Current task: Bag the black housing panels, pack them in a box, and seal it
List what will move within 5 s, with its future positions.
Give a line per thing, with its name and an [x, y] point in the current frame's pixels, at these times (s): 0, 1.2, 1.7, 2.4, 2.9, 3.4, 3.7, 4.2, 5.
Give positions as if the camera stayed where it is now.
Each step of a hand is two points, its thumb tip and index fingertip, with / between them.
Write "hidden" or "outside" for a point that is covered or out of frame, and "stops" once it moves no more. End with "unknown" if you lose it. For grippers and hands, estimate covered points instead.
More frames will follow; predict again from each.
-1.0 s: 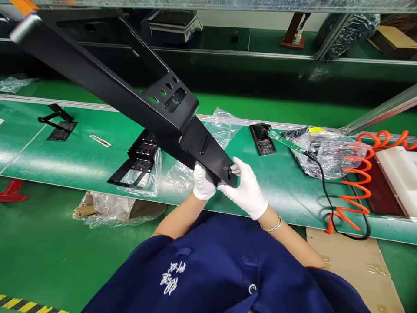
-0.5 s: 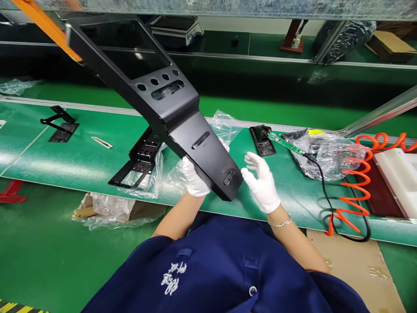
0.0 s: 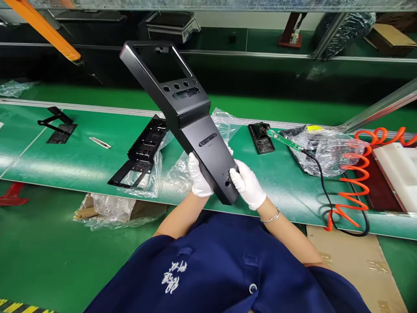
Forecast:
large black housing panel: [194, 119] [184, 114] [191, 121] [212, 122] [211, 123] [210, 126] [206, 123] [209, 125] [187, 131]
left hand: [188, 150]/[219, 141] [182, 146]/[217, 133] unknown
right hand: [229, 170]/[226, 161] [244, 175]/[246, 160] [237, 199]/[240, 189] [244, 183]/[251, 196] [238, 199]/[251, 199] [237, 195]/[245, 199] [235, 197]/[243, 199] [246, 182]/[249, 196] [251, 191]/[254, 180]

